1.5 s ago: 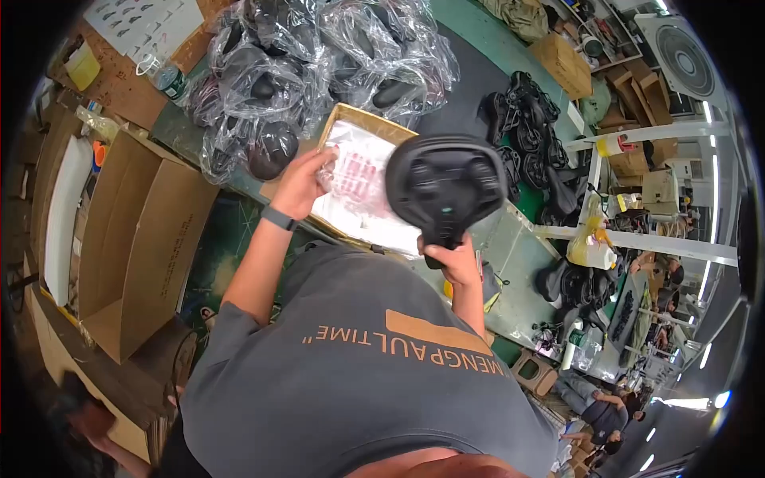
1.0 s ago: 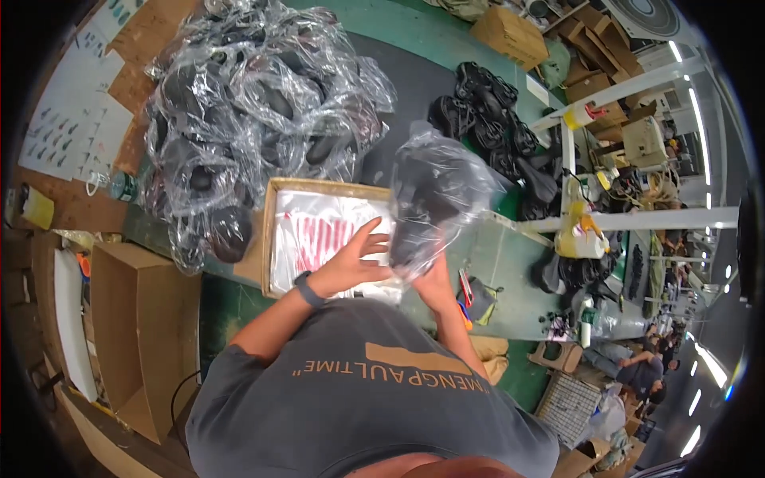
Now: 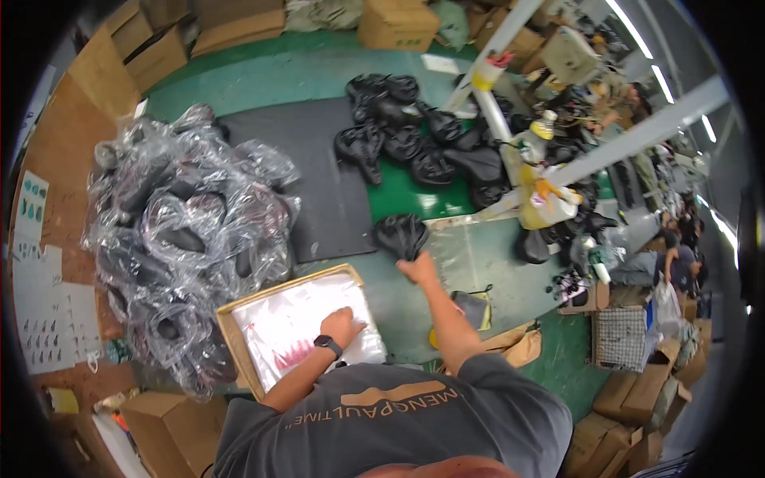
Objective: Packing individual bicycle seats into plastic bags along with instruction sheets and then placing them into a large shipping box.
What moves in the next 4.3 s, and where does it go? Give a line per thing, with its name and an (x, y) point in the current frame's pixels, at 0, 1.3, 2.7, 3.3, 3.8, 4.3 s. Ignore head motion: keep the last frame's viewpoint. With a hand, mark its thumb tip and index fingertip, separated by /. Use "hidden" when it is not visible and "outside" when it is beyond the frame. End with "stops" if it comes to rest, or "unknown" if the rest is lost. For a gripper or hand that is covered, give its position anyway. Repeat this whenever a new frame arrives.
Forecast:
black bicycle seat: (402, 237) (313, 340) (130, 256) hidden hidden hidden
clear plastic bag with red print: (305, 329) (290, 354) (132, 240) hidden hidden hidden
clear plastic bag with red print: hidden hidden (307, 353) (329, 356) (356, 349) (309, 302)
left hand: (358, 321)/(347, 321) (257, 389)/(263, 387) (134, 284)/(133, 269) (382, 361)/(380, 352) (410, 325)/(403, 325) (286, 301)/(283, 299)
right hand: (396, 264)/(416, 254) (333, 366)/(328, 361) (365, 367)/(373, 349) (377, 363)/(391, 333) (431, 336)/(429, 313) (511, 253)/(521, 245)

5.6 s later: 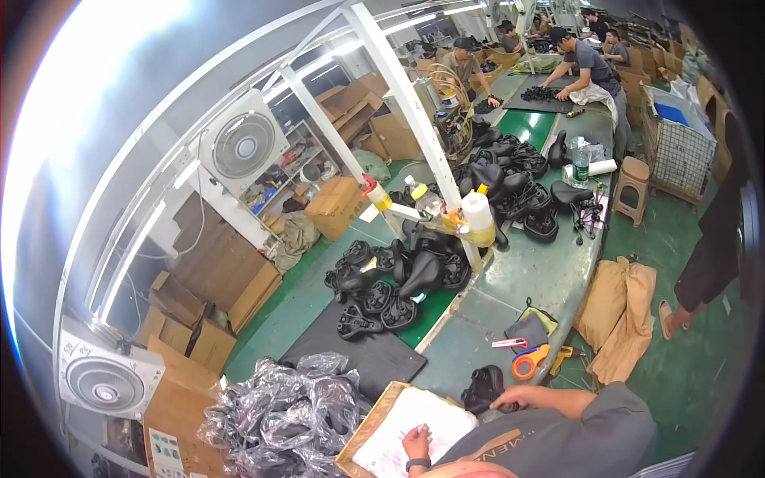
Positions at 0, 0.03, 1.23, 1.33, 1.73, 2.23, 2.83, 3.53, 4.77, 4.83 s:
black bicycle seat: (484, 390) (482, 388) (401, 379) (396, 360) (276, 372) (288, 454) stops
black bicycle seat: (423, 272) (423, 272) (423, 272) (423, 272) (423, 272) (433, 278) (457, 381) (486, 398) (395, 429) (402, 417)
clear plastic bag with red print: (409, 435) (408, 435) (401, 378) (398, 361) (277, 377) (288, 454) stops
clear plastic bag with red print: hidden hidden hidden hidden hidden (406, 428) (411, 444) (404, 450) (380, 438) (387, 427)
left hand: (424, 425)/(424, 426) (423, 426)/(423, 427) (401, 427)/(405, 427) (369, 411)/(380, 411) (270, 399)/(279, 389) (327, 435)/(304, 433) (415, 450)/(409, 438) (420, 416)/(419, 420) (389, 466)/(395, 468) (396, 467)/(402, 467)
right hand: (491, 407)/(497, 406) (489, 405)/(493, 408) (428, 405)/(434, 384) (413, 396)/(419, 382) (393, 440)/(376, 437) (414, 290)/(410, 281) (481, 395)/(488, 378) (490, 405)/(497, 409) (427, 443)/(417, 413) (425, 439)/(427, 414)

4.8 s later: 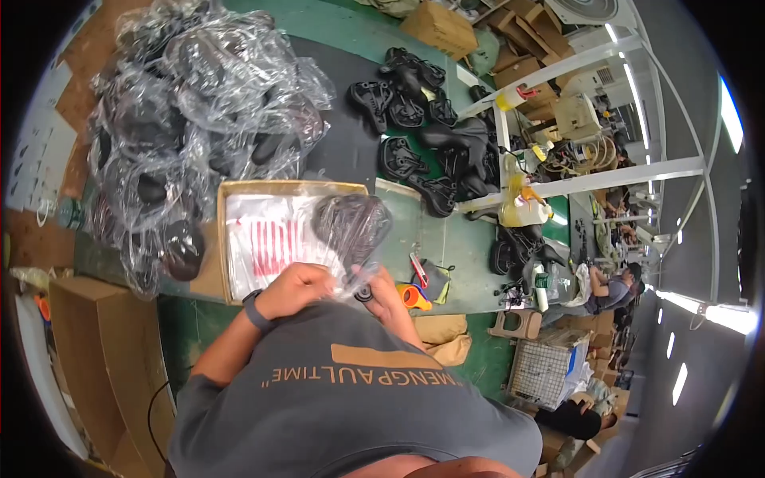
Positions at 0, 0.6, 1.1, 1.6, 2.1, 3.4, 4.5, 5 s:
black bicycle seat: (353, 232) (144, 45) (182, 31) hidden hidden hidden hidden hidden
black bicycle seat: (435, 195) (424, 190) (411, 227) (372, 282) (380, 282) (335, 220) (329, 227) (318, 190)
clear plastic bag with red print: (351, 234) (143, 45) (184, 30) hidden hidden hidden hidden hidden
clear plastic bag with red print: (273, 243) (273, 243) (289, 246) (288, 241) (291, 239) (268, 264) (285, 247) (313, 201)
left hand: (331, 290)/(329, 293) (159, 81)/(168, 76) (348, 245)/(338, 243) (349, 250)/(339, 248) (329, 236)/(334, 240) (311, 286)/(316, 280) (319, 271)/(316, 266) (312, 284)/(295, 238)
right hand: (348, 275)/(357, 249) (432, 192)/(426, 193) (407, 215)/(410, 220) (374, 294)/(371, 297) (376, 304)/(378, 303) (339, 281)/(356, 244) (340, 283)/(347, 248) (315, 283)/(326, 245)

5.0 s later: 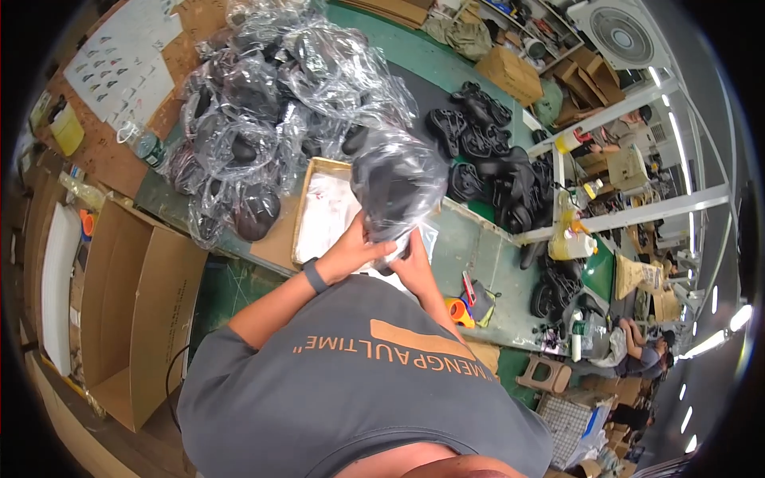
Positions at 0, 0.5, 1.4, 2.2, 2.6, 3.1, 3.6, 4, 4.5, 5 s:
black bicycle seat: (394, 189) (244, 34) hidden hidden hidden hidden hidden hidden hidden hidden
black bicycle seat: hidden hidden (521, 202) (514, 206) (529, 257) (515, 294) (440, 238) (380, 228) (484, 265) (482, 280)
clear plastic bag with red print: (398, 184) (241, 31) hidden hidden hidden hidden hidden hidden hidden hidden
clear plastic bag with red print: hidden (363, 234) (388, 239) (377, 236) (359, 230) (378, 237) (363, 230) (353, 253) (379, 246) (392, 237)
left hand: (389, 242)/(378, 207) (267, 53)/(271, 53) (402, 229)/(402, 224) (402, 276)/(397, 274) (380, 279)/(377, 267) (402, 245)/(401, 245) (355, 233)/(353, 232) (352, 255)/(343, 255) (391, 241)/(388, 251) (423, 269)/(424, 265)
right hand: (386, 251)/(403, 222) (410, 257)/(420, 234) (472, 263)/(478, 254) (493, 224)/(502, 221) (500, 276)/(493, 268) (477, 325)/(471, 317) (435, 282)/(424, 272) (395, 269)/(375, 256) (438, 284)/(432, 277) (433, 292)/(436, 274)

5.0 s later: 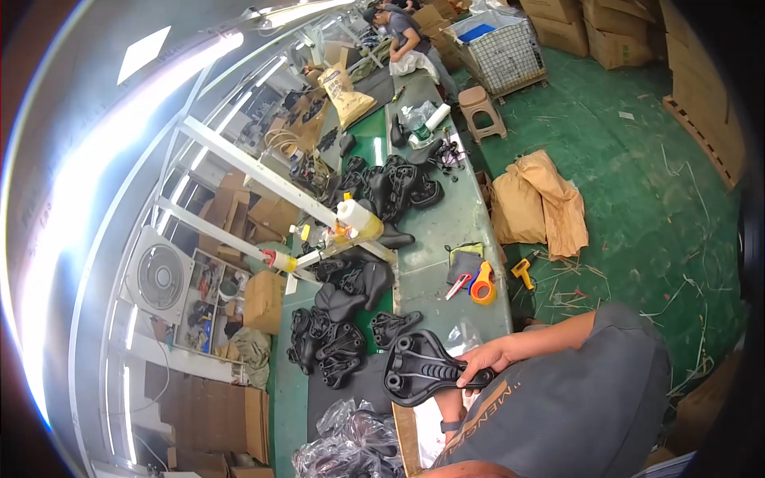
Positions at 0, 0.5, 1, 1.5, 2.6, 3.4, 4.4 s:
black bicycle seat: (426, 369) (395, 412) (408, 471) (396, 414) (434, 456) outside (419, 469)
clear plastic bag with red print: (440, 412) (445, 438) outside (448, 439) (442, 473) (486, 462) (410, 475)
left hand: (454, 377)/(450, 378) (440, 477)/(440, 470) outside (432, 440)/(439, 426) outside outside outside
right hand: (461, 383)/(448, 379) (450, 401)/(439, 401) (446, 431)/(435, 438) (453, 399)/(437, 394) (450, 405)/(412, 425) (483, 434)/(459, 448) (445, 432)/(432, 434)

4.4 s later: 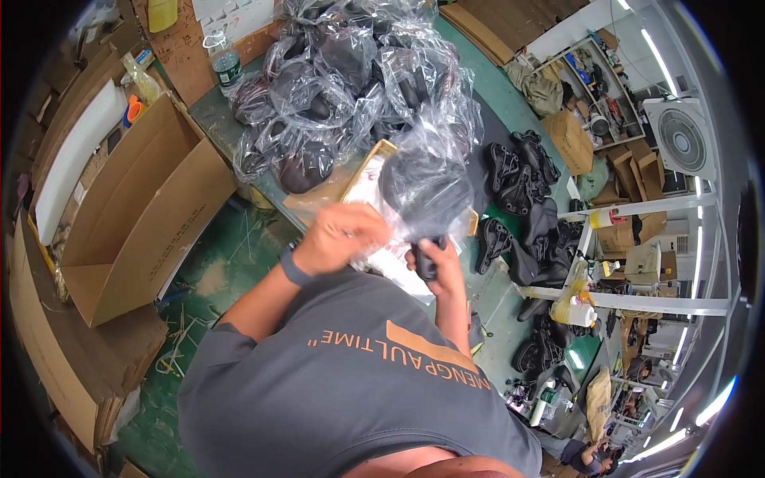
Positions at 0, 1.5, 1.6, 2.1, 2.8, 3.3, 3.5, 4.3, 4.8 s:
black bicycle seat: (493, 241) (493, 241) (493, 241) (490, 238) (470, 253) (468, 254) (400, 224) (339, 25) hidden
clear plastic bag with red print: hidden (416, 221) (414, 225) (375, 223) (402, 210) (376, 211) (412, 224) (341, 23) hidden
left hand: (383, 240)/(387, 233) (436, 235)/(435, 232) (433, 228)/(433, 225) (412, 219)/(405, 217) (450, 277)/(446, 278) (408, 166)/(416, 172) (416, 255)/(411, 260) (331, 57)/(331, 53) (432, 307)/(436, 303)
right hand: (428, 243)/(430, 224) (459, 271)/(479, 254) (462, 273)/(481, 257) (479, 256)/(498, 260) (481, 294)/(476, 280) (464, 306)/(465, 288) (407, 270)/(447, 243) (435, 291)/(454, 266) (485, 333)/(494, 331)

